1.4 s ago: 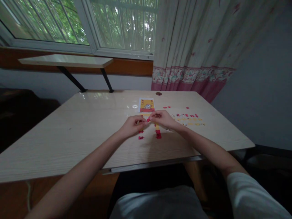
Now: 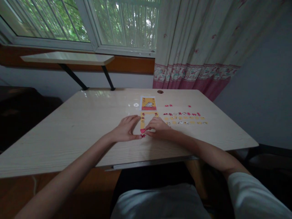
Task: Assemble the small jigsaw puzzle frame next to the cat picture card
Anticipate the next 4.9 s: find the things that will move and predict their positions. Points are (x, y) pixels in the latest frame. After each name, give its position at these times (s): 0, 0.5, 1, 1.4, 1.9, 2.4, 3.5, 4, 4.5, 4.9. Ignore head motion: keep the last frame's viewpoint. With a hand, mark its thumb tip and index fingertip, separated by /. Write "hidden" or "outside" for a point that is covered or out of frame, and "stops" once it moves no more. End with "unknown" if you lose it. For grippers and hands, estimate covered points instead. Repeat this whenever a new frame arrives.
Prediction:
left hand: (142, 138)/(141, 118) (143, 138)/(142, 119) (143, 138)/(143, 120) (143, 138)/(143, 120) (143, 138)/(143, 120) (143, 138)/(142, 121) (144, 138)/(142, 122) (143, 138)/(143, 122) (143, 132)/(143, 120) (143, 133)/(142, 120)
right hand: (146, 133)/(146, 131) (145, 134)/(145, 132) (146, 134)/(146, 132) (145, 134)/(145, 132) (145, 134)/(145, 132) (145, 133)/(145, 132) (145, 135)/(145, 135) (147, 135)/(146, 135) (157, 126)/(155, 120) (159, 134)/(155, 120)

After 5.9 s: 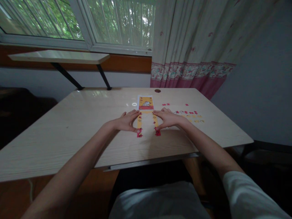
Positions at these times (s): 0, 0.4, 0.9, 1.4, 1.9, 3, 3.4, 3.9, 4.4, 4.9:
red puzzle piece: (187, 105) (187, 105) (187, 105) (187, 105) hidden (187, 105) (181, 105) (172, 104) hidden hidden
right hand: (156, 131)/(152, 113) (157, 131)/(152, 111) (157, 131)/(152, 113) (157, 133)/(151, 114) (184, 103)/(183, 101) (186, 106)/(186, 106) (181, 106)/(180, 105) (171, 106)/(170, 104) (168, 106)/(166, 105) (167, 107)/(167, 106)

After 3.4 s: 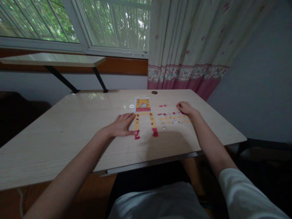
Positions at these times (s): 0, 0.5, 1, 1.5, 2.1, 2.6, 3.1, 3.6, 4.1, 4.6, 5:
red puzzle piece: (178, 106) (169, 105) hidden hidden (166, 107) stops
red puzzle piece: (165, 105) (165, 105) (164, 106) (164, 107) (142, 135) stops
right hand: (178, 107)/(177, 106) (168, 107)/(167, 106) (165, 107)/(163, 106) (164, 108)/(164, 107) (142, 136)/(142, 134) (141, 138)/(140, 137) (151, 121)/(149, 122) (170, 106)/(169, 106) (164, 107)/(164, 105) (161, 107)/(161, 106) (161, 109)/(161, 108)

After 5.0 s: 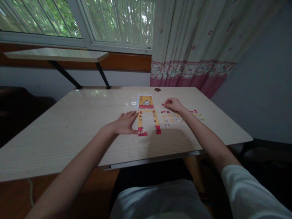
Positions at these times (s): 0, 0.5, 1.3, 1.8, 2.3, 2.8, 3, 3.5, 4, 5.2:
red puzzle piece: (170, 104) (170, 104) (170, 104) (170, 104) (170, 104) (170, 104) (171, 104) (172, 106) (168, 108) (156, 124)
red puzzle piece: (163, 105) (150, 131) stops
right hand: (164, 106)/(165, 105) (151, 132)/(151, 131) (152, 133)/(151, 134) (152, 133)/(151, 133) (172, 104)/(171, 104) (171, 105)/(168, 104) (172, 106)/(169, 105) (172, 107)/(171, 107) (167, 108)/(166, 107) (156, 127)/(156, 127)

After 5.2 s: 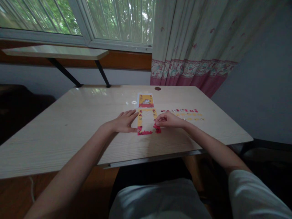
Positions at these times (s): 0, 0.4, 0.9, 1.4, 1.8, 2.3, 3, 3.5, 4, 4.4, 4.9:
red puzzle piece: (156, 123) (154, 130) stops
right hand: (156, 126)/(156, 126) (155, 131)/(154, 132) (154, 130)/(154, 131) (160, 128)/(159, 128) (161, 133)/(157, 133) (160, 135)/(154, 135) (163, 134)/(159, 134) (163, 133)/(159, 134) (162, 125)/(158, 121) (152, 117)/(149, 110) (153, 118)/(150, 110)

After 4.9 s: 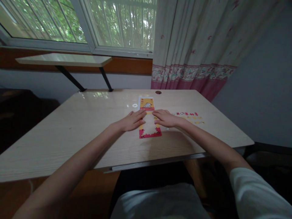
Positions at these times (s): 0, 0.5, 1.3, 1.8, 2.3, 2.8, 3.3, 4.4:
left hand: (145, 121)/(147, 114) (142, 129)/(144, 119) (143, 134)/(142, 120) (146, 136)/(143, 120) (145, 135)/(142, 119) (145, 135)/(142, 119) (143, 134)/(141, 119) (139, 127)/(140, 120)
right hand: (154, 121)/(151, 114) (156, 129)/(154, 118) (158, 137)/(158, 137) (154, 142)/(149, 139) (153, 143)/(147, 138) (153, 144)/(147, 138) (153, 144)/(149, 139) (191, 107)/(190, 108)

